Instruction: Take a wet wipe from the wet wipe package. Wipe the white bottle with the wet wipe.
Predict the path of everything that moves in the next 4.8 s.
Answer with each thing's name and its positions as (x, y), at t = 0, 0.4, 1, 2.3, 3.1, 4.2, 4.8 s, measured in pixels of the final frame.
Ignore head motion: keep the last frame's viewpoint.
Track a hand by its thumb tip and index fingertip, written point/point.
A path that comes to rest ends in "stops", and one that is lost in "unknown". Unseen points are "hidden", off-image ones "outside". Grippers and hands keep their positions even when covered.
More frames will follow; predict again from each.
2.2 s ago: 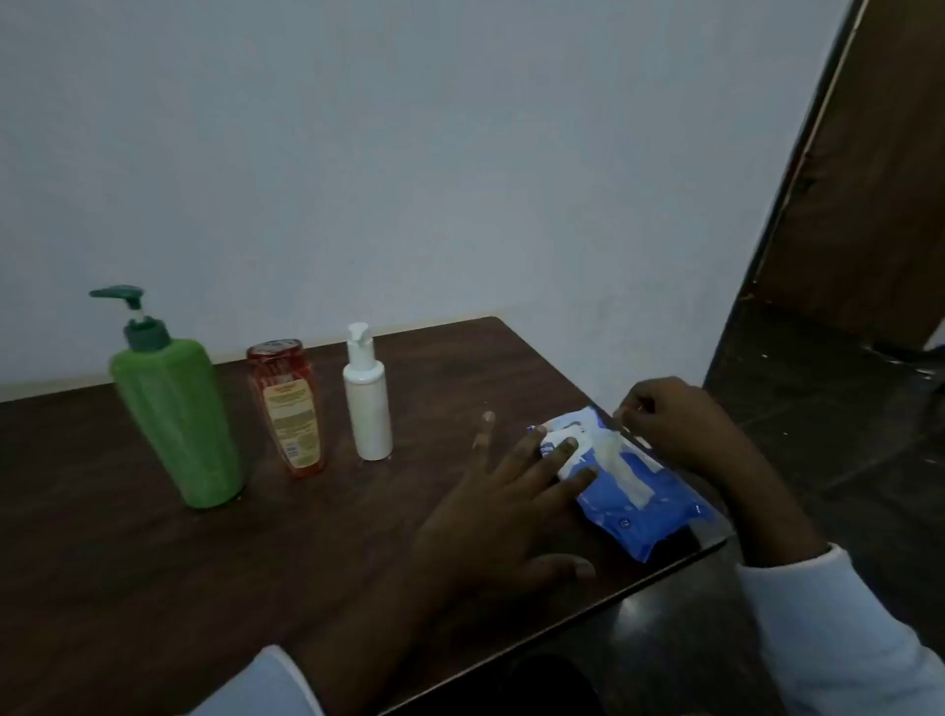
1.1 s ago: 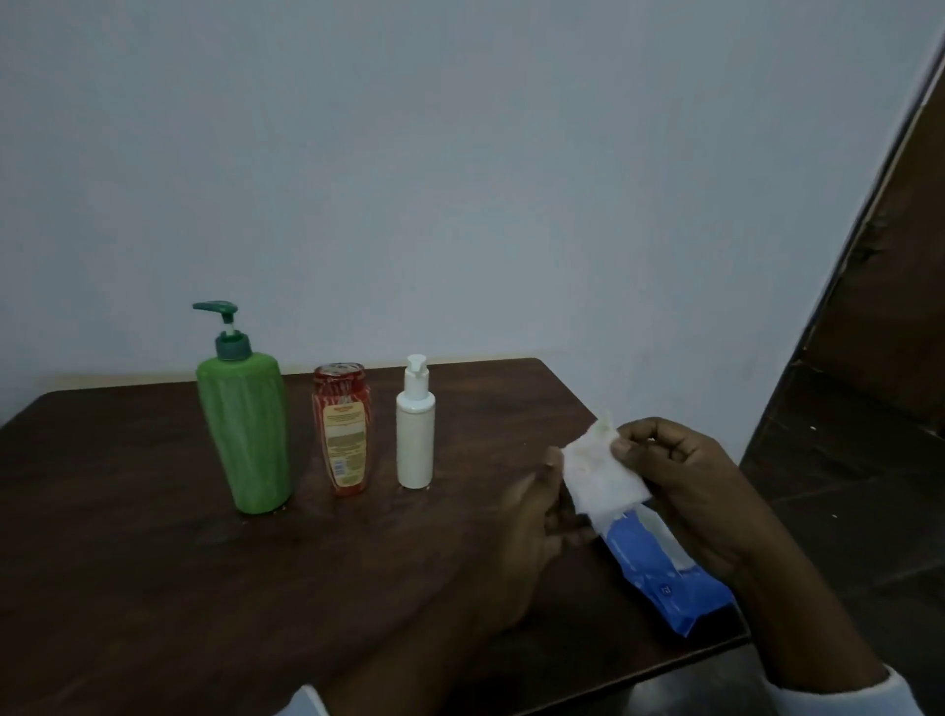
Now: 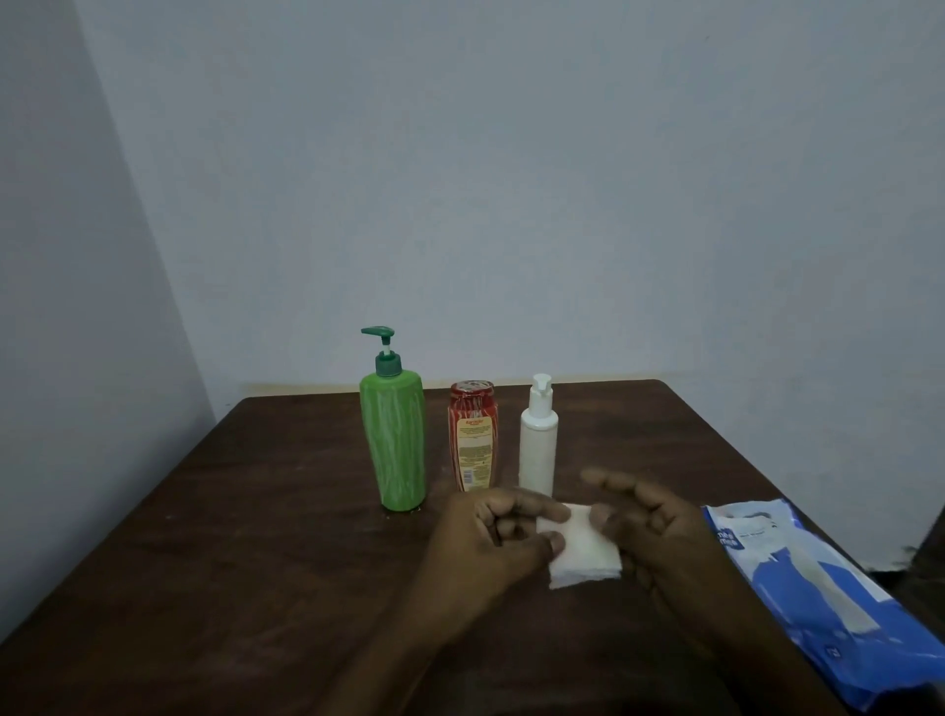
white wet wipe: (582, 545) (614, 537) (659, 565) (538, 473) (535, 465) (585, 474) (544, 480)
white pump bottle: (537, 443) (537, 443) (542, 448) (542, 553) stops
left hand: (555, 537)/(561, 512) (521, 444)/(536, 413) (556, 417)/(520, 332) (566, 528)/(477, 376) (554, 508)/(468, 372) (556, 508)/(474, 379) (558, 502)/(478, 377)
right hand: (598, 509)/(586, 480) (629, 533)/(625, 528) (656, 584)/(647, 569) (583, 501)/(550, 473) (580, 504)/(552, 482) (619, 464)/(601, 443) (556, 485)/(556, 461)

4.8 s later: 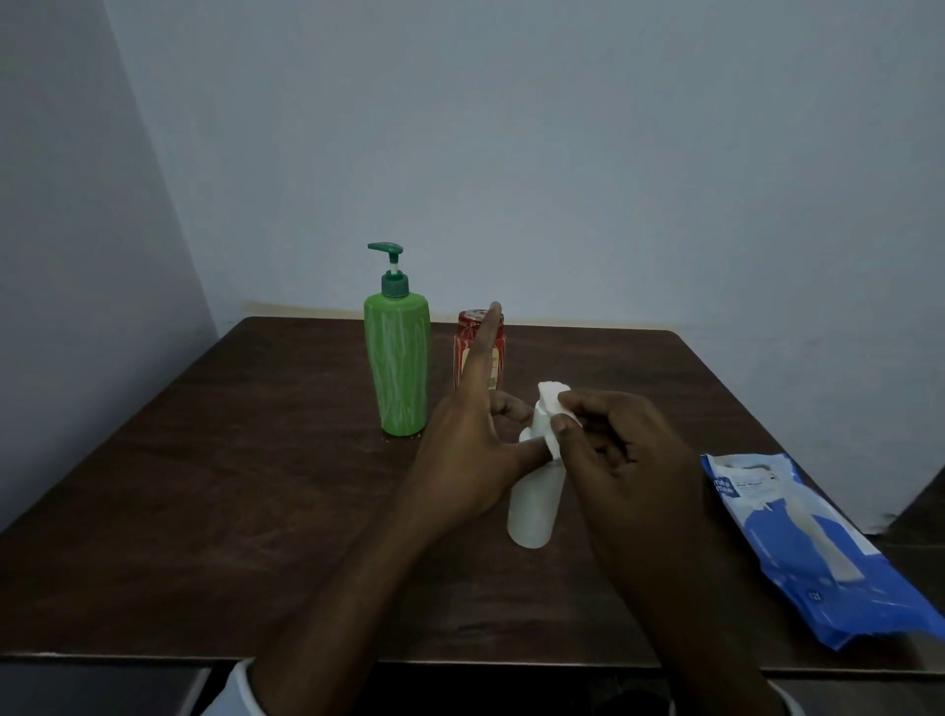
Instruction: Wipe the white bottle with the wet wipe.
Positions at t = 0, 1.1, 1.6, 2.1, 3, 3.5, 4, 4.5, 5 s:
white wet wipe: (555, 410) (626, 417) (628, 434) (621, 439) (549, 423) (557, 412) (547, 410) (547, 406) (527, 423)
white pump bottle: (537, 481) (544, 476) (549, 481) (549, 483) (532, 486) (537, 480) (529, 478) (527, 479) (510, 486)
left hand: (563, 437)/(492, 301) (564, 442)/(478, 300) (569, 430)/(490, 281) (573, 402)/(614, 265) (568, 400)/(578, 373) (541, 392)/(553, 395) (533, 391)/(553, 387) (532, 393)/(544, 387) (531, 396)/(511, 391)
right hand: (564, 418)/(567, 395) (647, 422)/(647, 399) (650, 432)/(644, 413) (629, 457)/(630, 429) (550, 466)/(557, 429) (580, 443)/(576, 426) (565, 449)/(570, 420) (559, 446)/(558, 419) (524, 449)/(519, 423)

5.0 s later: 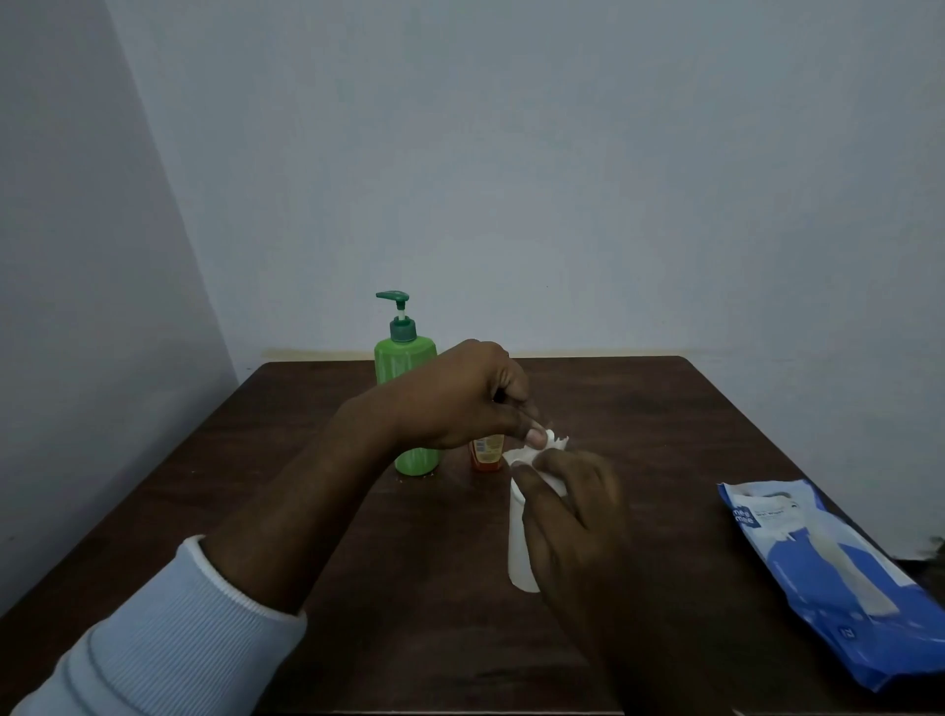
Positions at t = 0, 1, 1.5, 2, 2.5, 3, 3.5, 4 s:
white wet wipe: (534, 459) (556, 452) (559, 453) (590, 463) (559, 477) (555, 485) (520, 470) (592, 497)
white pump bottle: (521, 523) (534, 520) (531, 521) (535, 526) (536, 525) (533, 524) (541, 524) (541, 523)
left hand: (537, 432)/(518, 428) (544, 432)/(529, 431) (546, 433)/(531, 434) (552, 437)/(527, 438) (548, 434)/(525, 440) (546, 434)/(521, 436) (538, 435)/(546, 431) (539, 436)/(546, 433)
right hand: (533, 485)/(526, 460) (561, 484)/(557, 460) (557, 494)/(561, 460) (613, 462)/(613, 441) (579, 500)/(566, 471) (576, 497)/(555, 491) (551, 448)/(544, 429) (577, 494)/(576, 489)

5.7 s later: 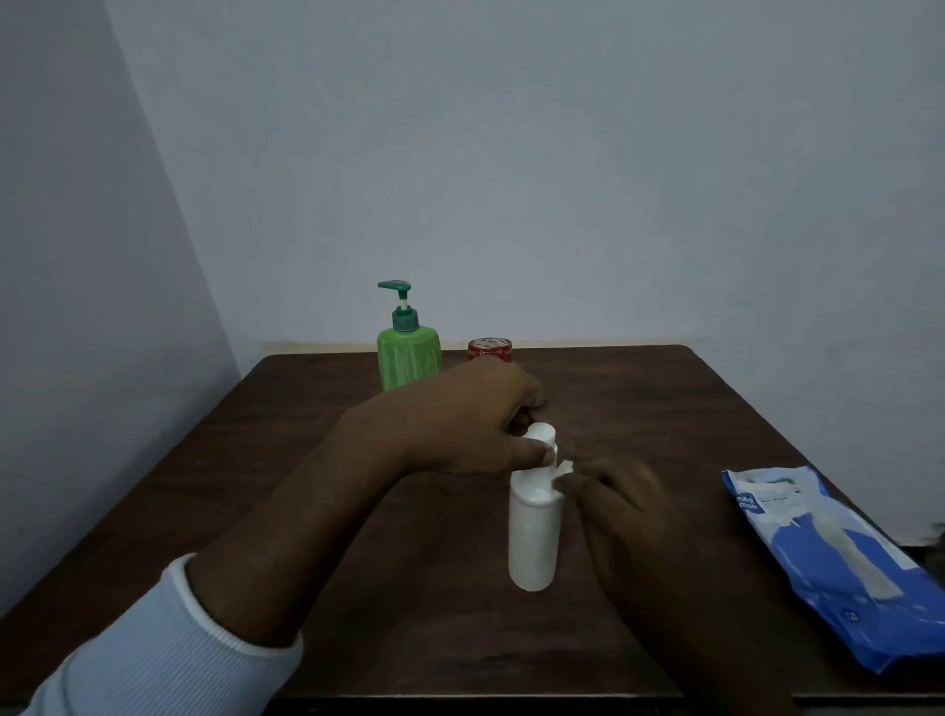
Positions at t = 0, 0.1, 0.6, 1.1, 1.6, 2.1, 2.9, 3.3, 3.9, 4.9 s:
white wet wipe: (561, 474) (558, 472) (551, 473) (535, 476) (543, 472) (564, 474) (573, 503) (578, 518) (586, 524) (553, 547)
white pump bottle: (534, 518) (533, 517) (536, 514) (516, 517) (524, 516) (522, 526) (516, 520) (519, 524) (479, 554) (481, 576)
left hand: (553, 449)/(522, 441) (553, 446)/(522, 440) (499, 429)/(562, 417) (526, 458)/(529, 439) (534, 465)/(530, 443) (549, 472)/(508, 446) (534, 453)/(518, 444) (517, 443)/(524, 421) (412, 554)/(411, 515) (432, 605)/(429, 562)
right hand: (585, 491)/(563, 474) (577, 499)/(556, 472) (570, 503)/(550, 481) (566, 505)/(531, 482) (565, 487)/(555, 473) (593, 492)/(576, 467) unknown

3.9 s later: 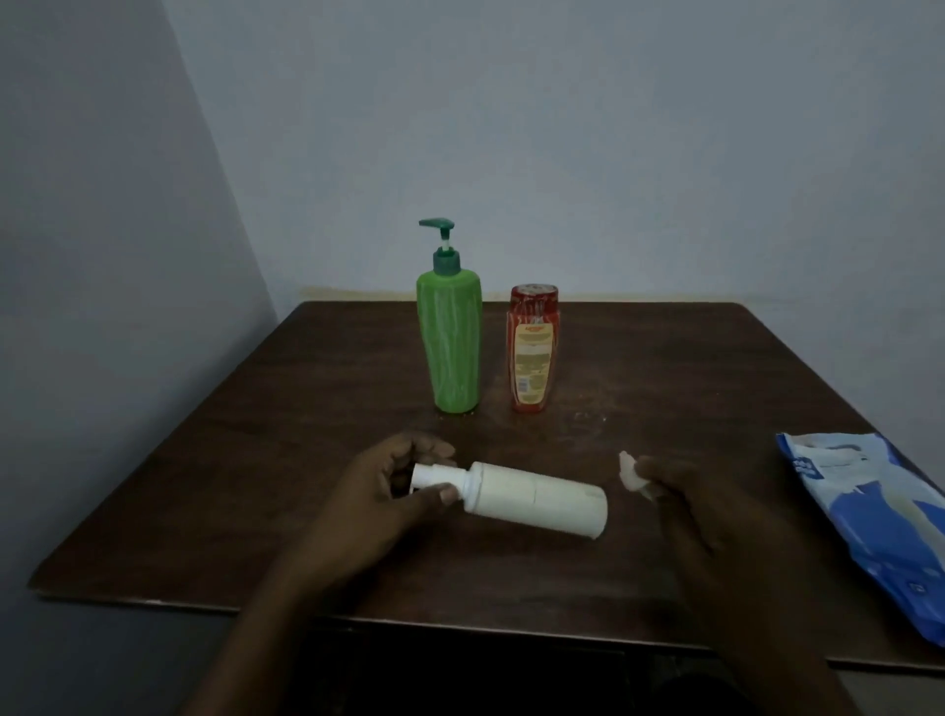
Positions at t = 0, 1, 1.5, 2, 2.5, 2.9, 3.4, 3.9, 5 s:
white wet wipe: (635, 474) (595, 496) (580, 495) (499, 499) (563, 491) (633, 484) (613, 472) (599, 516) (591, 491)
white pump bottle: (520, 497) (521, 518) (519, 520) (520, 519) (519, 497) (602, 459) (591, 466) (588, 468) (584, 459)
left hand: (452, 493)/(452, 456) (471, 543)/(469, 502) (469, 543)/(471, 504) (470, 545)/(472, 507) (472, 492)/(450, 444) (605, 400)/(589, 362) (583, 386)/(602, 365) (579, 392)/(593, 365) (569, 378)/(589, 359)
right hand: (674, 498)/(651, 479) (621, 553)/(594, 497) (611, 556)/(581, 497) (530, 544)/(499, 499) (587, 522)/(564, 483) (645, 507)/(635, 472) (630, 504)/(610, 470) (604, 554)/(588, 519) (602, 524)/(585, 500)

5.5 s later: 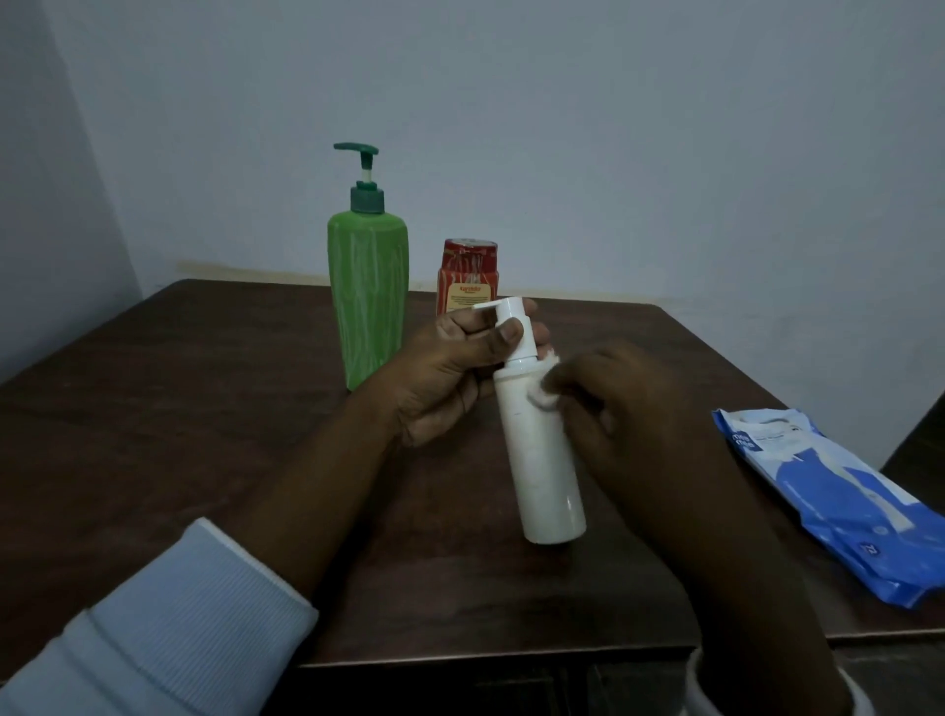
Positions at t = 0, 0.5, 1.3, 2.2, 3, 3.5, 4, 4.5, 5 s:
white wet wipe: (543, 387) (538, 433) (531, 438) (552, 449) (536, 374) (541, 401) (538, 387) (535, 374) (549, 421)
white pump bottle: (537, 435) (534, 438) (532, 435) (535, 430) (538, 430) (536, 434) (543, 426) (540, 425) (539, 413)
right hand: (555, 409)/(540, 402) (558, 451)/(537, 438) (553, 469)/(529, 452) (570, 475)/(543, 462) (558, 402)/(538, 384) (551, 421)/(532, 407) unknown

